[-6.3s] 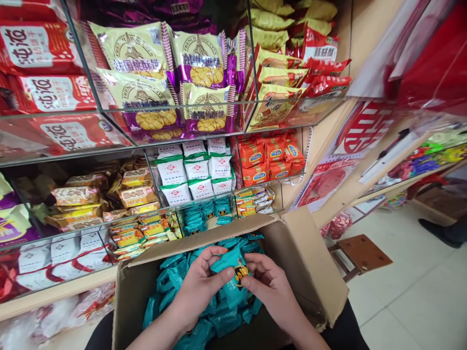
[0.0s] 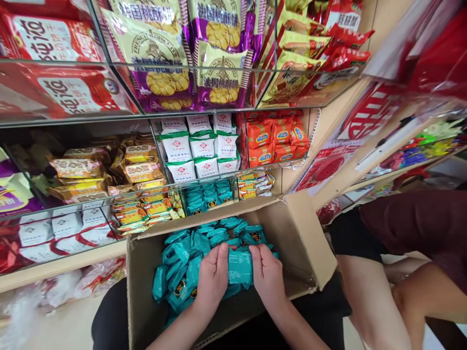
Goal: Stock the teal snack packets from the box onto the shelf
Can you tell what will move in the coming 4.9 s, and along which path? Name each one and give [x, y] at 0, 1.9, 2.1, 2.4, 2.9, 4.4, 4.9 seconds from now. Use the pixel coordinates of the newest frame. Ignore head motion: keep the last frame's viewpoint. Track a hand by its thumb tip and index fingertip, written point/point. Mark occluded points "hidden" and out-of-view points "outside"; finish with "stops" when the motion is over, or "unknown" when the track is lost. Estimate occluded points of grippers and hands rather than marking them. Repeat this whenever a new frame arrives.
teal snack packets: [239, 266] [225, 195] [227, 192] [229, 194] [228, 194] hidden hidden
teal snack packets: hidden hidden hidden hidden hidden [237, 285] [209, 200]
left hand: [228, 246]/[235, 250] [224, 201]/[222, 196] [223, 195]/[224, 190] [228, 197]/[226, 193] [227, 195]/[226, 189] [245, 290]/[251, 265] [206, 201]/[209, 194]

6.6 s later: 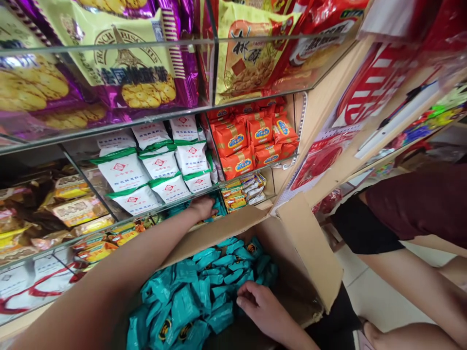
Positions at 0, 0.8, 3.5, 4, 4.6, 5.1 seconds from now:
teal snack packets: hidden [213, 320] [214, 209] hidden hidden hidden
teal snack packets: hidden hidden hidden hidden [219, 318] [211, 323]
left hand: [218, 212]/[212, 208] [206, 312]/[211, 304] [213, 219]/[215, 198] [191, 260]/[203, 242] [194, 316]/[197, 291] [203, 296]/[217, 290]
right hand: [241, 299]/[238, 302] [228, 306]/[230, 308] unknown

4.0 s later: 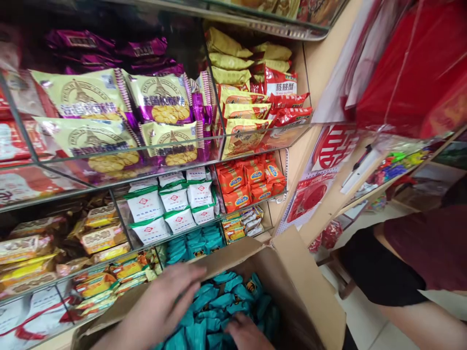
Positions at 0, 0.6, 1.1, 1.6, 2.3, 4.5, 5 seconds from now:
teal snack packets: hidden outside outside outside outside [203, 248] hidden
left hand: [197, 288]/[208, 271] outside/[196, 331] [206, 329]/[219, 326] [204, 331]/[217, 321] outside/[220, 318] [197, 254]/[200, 251] [194, 257]/[197, 251]
right hand: outside/[225, 340] outside/[226, 347] [220, 330]/[220, 330] [238, 317]/[236, 333] outside unknown

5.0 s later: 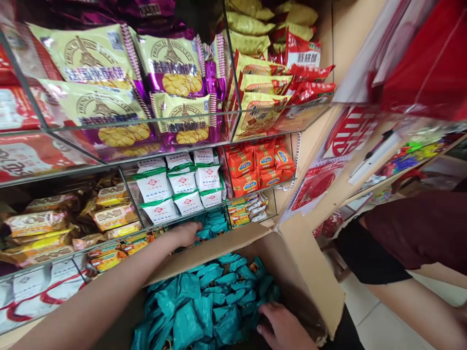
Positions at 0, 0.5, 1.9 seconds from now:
teal snack packets: hidden outside [216, 334]
left hand: [199, 238]/[202, 233] outside/[185, 348] [203, 324]/[202, 288]
right hand: [263, 325]/[257, 316] outside/[228, 336] [232, 347]/[238, 302]

